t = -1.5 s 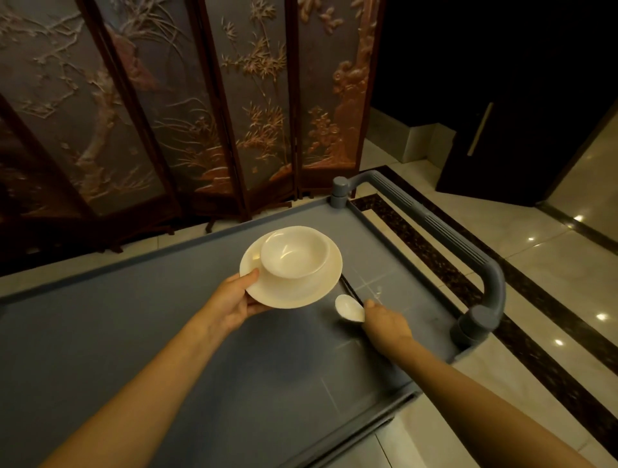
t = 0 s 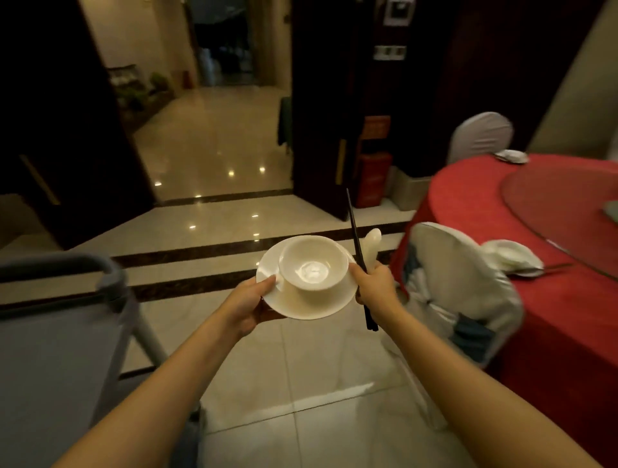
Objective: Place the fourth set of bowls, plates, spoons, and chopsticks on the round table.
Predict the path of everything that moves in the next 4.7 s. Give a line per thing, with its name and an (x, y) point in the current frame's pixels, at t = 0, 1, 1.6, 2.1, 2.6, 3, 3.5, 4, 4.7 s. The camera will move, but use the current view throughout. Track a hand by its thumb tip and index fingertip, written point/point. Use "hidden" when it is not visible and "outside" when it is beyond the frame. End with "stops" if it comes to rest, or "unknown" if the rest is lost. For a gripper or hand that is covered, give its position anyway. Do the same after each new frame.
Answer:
white plate: (307, 299) outside outside hidden hidden hidden outside outside outside
small white bowl: (313, 263) outside hidden hidden hidden hidden hidden outside outside
white ceramic spoon: (371, 251) outside hidden hidden hidden hidden hidden outside outside
pair of black chopsticks: (360, 261) outside hidden hidden hidden hidden hidden outside outside
left hand: (277, 276)/(281, 276) outside outside unknown
right hand: (349, 264)/(349, 267) outside unknown

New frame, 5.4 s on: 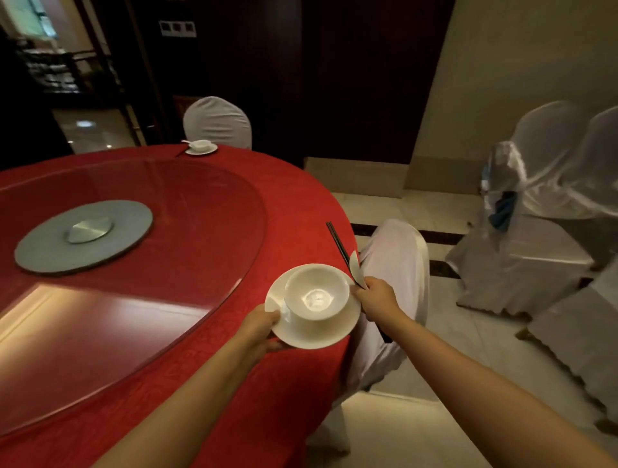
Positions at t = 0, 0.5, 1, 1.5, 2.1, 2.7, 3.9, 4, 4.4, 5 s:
white plate: (313, 328) (326, 287) (319, 290) (327, 282) (329, 278) (334, 266) stops
small white bowl: (317, 293) (318, 261) (304, 271) (309, 269) (311, 265) (317, 260) stops
white ceramic spoon: (356, 270) (334, 234) (306, 245) (308, 247) (309, 237) (320, 216) (305, 236) (304, 240) (301, 249) (303, 248)
pair of black chopsticks: (354, 275) (332, 241) (303, 251) (306, 255) (310, 248) (313, 231) (314, 252) (314, 255) (311, 262) (312, 261)
left hand: (279, 316)/(284, 305) (298, 287)/(296, 280) (296, 296)/(289, 297) (306, 299)/(292, 297) (302, 280)/(295, 287) (309, 260)/(309, 259) (342, 250)/(342, 251) (341, 251)/(340, 255) (341, 260)/(339, 262) (340, 260)/(338, 262)
right hand: (355, 288)/(359, 298) (338, 248)/(341, 252) (310, 254)/(316, 256) (313, 257)/(319, 254) (312, 248)/(317, 252) (313, 231)/(321, 234) (303, 251)/(311, 247) (302, 255)/(309, 249) (301, 260)/(303, 254) (303, 258)/(307, 251)

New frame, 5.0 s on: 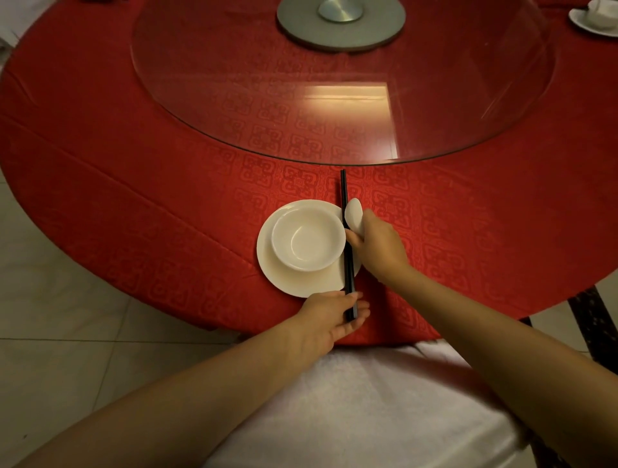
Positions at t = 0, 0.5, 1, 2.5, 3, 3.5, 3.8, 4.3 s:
white ceramic spoon: (354, 218) (383, 201) (339, 206) (326, 240) stops
left hand: (358, 297)/(363, 298) (352, 297)/(356, 305) (331, 293)/(335, 276) (252, 252)/(251, 241) (339, 291)/(358, 263) (312, 275)/(323, 268) (259, 234)/(257, 220) (262, 247)/(268, 237)
right hand: (345, 228)/(362, 232) (363, 207)/(381, 216) (356, 218)/(344, 208) (365, 244)/(364, 250) (362, 260)/(358, 262) (373, 244)/(374, 254) (363, 239)/(362, 251) (364, 247)/(364, 255)

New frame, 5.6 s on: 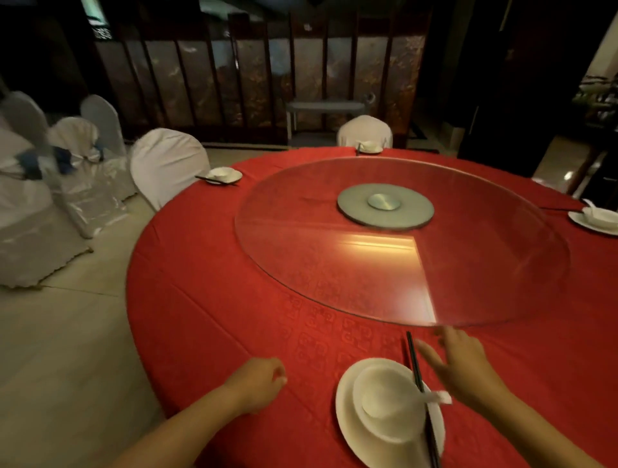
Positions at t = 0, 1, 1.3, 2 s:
left hand: (284, 374)/(284, 375) (83, 275)/(92, 279) (102, 236)/(109, 240) (116, 199)/(123, 202)
right hand: (417, 341)/(430, 335) (163, 271)/(185, 271) (161, 239)/(179, 243) (151, 200)/(164, 205)

